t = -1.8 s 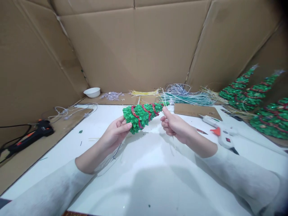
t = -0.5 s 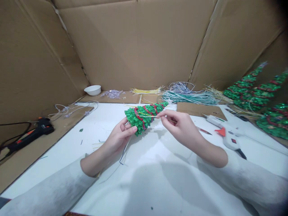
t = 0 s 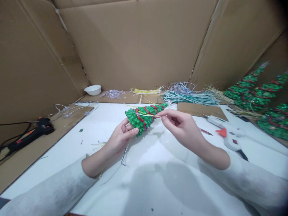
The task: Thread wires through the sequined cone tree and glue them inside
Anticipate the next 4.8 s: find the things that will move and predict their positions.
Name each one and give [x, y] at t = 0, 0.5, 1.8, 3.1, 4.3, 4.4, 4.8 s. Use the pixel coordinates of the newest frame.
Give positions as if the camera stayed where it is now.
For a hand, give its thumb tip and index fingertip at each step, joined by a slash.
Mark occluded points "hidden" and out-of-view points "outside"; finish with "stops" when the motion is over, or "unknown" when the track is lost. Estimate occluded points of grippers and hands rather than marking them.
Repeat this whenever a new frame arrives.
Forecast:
green sequined cone tree: [143, 117] [143, 117] [150, 126] stops
yellow and white wire pair: [154, 115] [160, 109] [179, 121] [171, 113] [159, 122] [160, 122] [164, 119]
left hand: [141, 128]/[140, 115] [143, 133]/[142, 120] [139, 143]/[144, 142] [143, 146]/[144, 140] [147, 144]/[146, 138] [148, 144]/[146, 138] [145, 133]/[144, 134]
right hand: [163, 119]/[156, 120] [164, 112]/[163, 118] [173, 114]/[173, 116] [169, 114]/[164, 118] [154, 131]/[160, 132] [155, 129]/[159, 132] [158, 122]/[164, 127]

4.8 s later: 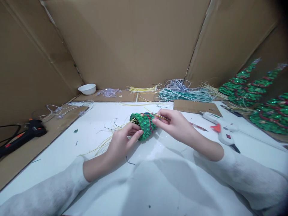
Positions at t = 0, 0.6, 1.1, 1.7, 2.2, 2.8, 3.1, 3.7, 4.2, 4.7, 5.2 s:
yellow and white wire pair: [160, 117] [161, 116] [154, 118] [164, 106] [159, 124] [156, 124] [156, 124] [158, 124] stops
left hand: [141, 132]/[140, 132] [135, 121]/[135, 125] [113, 99]/[111, 104] [124, 108]/[127, 115] [146, 127]/[143, 125] [147, 127]/[149, 124] [148, 129]/[150, 124] [149, 130]/[152, 126] [149, 130]/[151, 130] stops
right hand: [154, 120]/[160, 125] [155, 119]/[160, 125] [146, 129]/[149, 127] [166, 107]/[164, 114] [162, 124]/[163, 128] [160, 125]/[160, 128] [160, 123]/[162, 128] [156, 124]/[157, 129] [155, 124]/[156, 127] stops

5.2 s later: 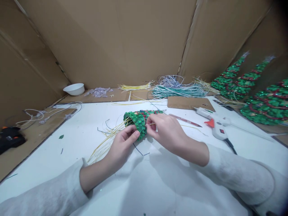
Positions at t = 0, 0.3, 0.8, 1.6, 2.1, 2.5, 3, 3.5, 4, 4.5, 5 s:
yellow and white wire pair: [152, 124] [152, 125] [148, 124] stops
right hand: [149, 124]/[149, 126] [149, 126]/[149, 127] [148, 124]/[147, 126] [149, 125]/[147, 128] [149, 125]/[147, 128] [149, 128]/[147, 132] [149, 126]/[147, 130] [148, 126]/[146, 129] [149, 126]/[145, 127] [149, 126]/[147, 129] [148, 126]/[147, 129]

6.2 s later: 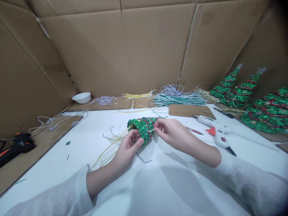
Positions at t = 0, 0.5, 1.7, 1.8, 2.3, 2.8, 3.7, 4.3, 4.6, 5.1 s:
left hand: [145, 137]/[144, 134] [148, 131]/[149, 130] [145, 132]/[145, 129] [144, 133]/[145, 130] [144, 133]/[144, 131] [150, 140]/[148, 136] [146, 133]/[143, 131] stops
right hand: [157, 129]/[157, 133] [157, 124]/[156, 127] [158, 127]/[159, 129] [160, 125]/[161, 128] [156, 125]/[157, 129] [159, 129]/[163, 132] [159, 126]/[161, 129] [159, 125]/[163, 129] [156, 125]/[159, 130] [160, 124]/[163, 128]

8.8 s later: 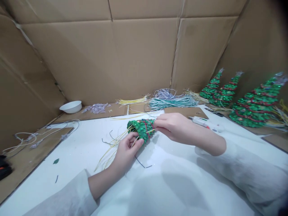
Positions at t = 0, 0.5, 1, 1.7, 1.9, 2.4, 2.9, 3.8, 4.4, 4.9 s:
left hand: [144, 139]/[141, 139] [144, 139]/[140, 139] [144, 140]/[140, 139] [144, 140]/[141, 139] [143, 138]/[141, 138] [137, 140]/[138, 138] [135, 139]/[137, 137] [138, 136]/[138, 139] stops
right hand: [158, 127]/[160, 133] [157, 130]/[160, 132] [162, 126]/[161, 129] [160, 126]/[160, 128] [159, 126]/[159, 127] [159, 126]/[160, 128] [154, 133]/[153, 132] [150, 133]/[150, 135] [151, 131]/[155, 134] [152, 130]/[155, 133]

